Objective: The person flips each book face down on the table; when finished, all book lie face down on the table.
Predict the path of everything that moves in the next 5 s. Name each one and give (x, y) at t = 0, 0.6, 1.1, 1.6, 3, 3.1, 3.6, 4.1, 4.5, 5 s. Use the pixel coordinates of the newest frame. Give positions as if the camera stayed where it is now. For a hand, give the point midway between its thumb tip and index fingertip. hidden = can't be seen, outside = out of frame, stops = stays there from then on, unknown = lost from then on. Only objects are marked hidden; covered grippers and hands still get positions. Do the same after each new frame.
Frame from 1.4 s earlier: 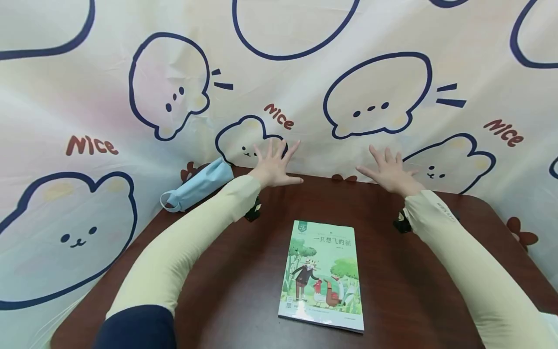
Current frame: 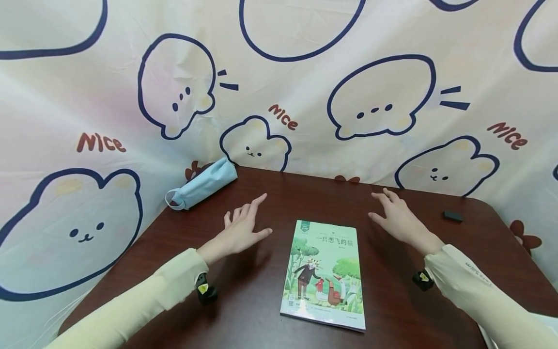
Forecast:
left hand: (263, 211) (253, 231) (243, 241) (246, 250) (254, 258) (255, 258) (258, 259) (263, 259) (266, 262) (270, 264)
right hand: (366, 203) (366, 203) (369, 203) (369, 202) (362, 205) (361, 205) (359, 207) (359, 210) (358, 211) (356, 214)

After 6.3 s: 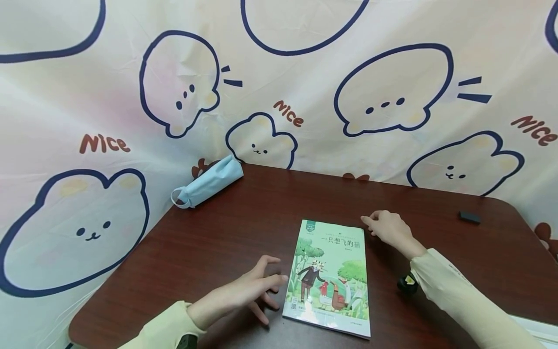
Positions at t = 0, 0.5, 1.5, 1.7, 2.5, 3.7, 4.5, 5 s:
left hand: (278, 269) (280, 270) (283, 292) (283, 295) (284, 298) (283, 295) (284, 298) (284, 305)
right hand: (359, 222) (357, 223) (353, 227) (350, 230) (347, 226) (346, 229) (347, 224) (346, 224)

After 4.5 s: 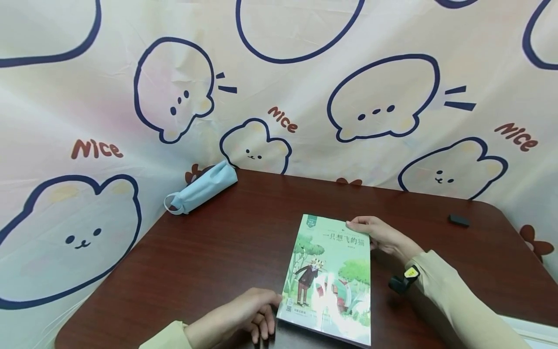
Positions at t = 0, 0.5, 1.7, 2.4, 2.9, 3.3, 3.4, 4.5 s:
green paperback book: (329, 274) (330, 275) (325, 269) (324, 267) (322, 266) (322, 266) (322, 266) (320, 261)

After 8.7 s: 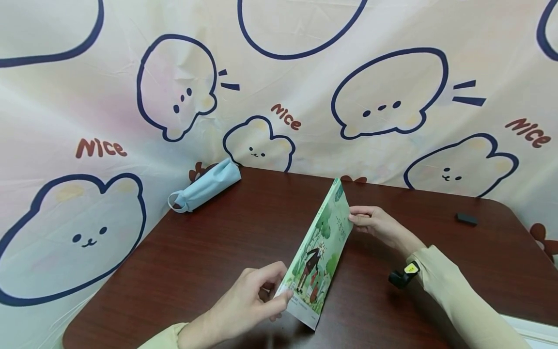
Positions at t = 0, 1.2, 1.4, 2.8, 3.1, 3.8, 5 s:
green paperback book: (319, 252) (325, 255) (324, 255) (332, 265) (331, 264) (324, 262) (323, 247)
left hand: (284, 295) (289, 305) (289, 305) (304, 326) (307, 330) (297, 323) (283, 298)

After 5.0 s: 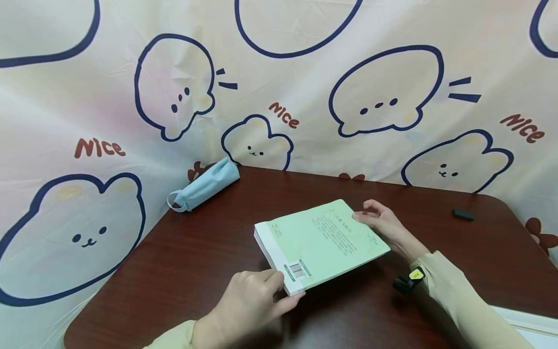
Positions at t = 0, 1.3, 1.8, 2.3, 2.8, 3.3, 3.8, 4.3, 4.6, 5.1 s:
green paperback book: (323, 243) (325, 245) (327, 260) (326, 262) (325, 264) (326, 264) (324, 267) stops
left hand: (284, 294) (291, 298) (300, 319) (302, 319) (302, 319) (302, 319) (303, 324) stops
right hand: (352, 212) (354, 214) (349, 221) (348, 225) stops

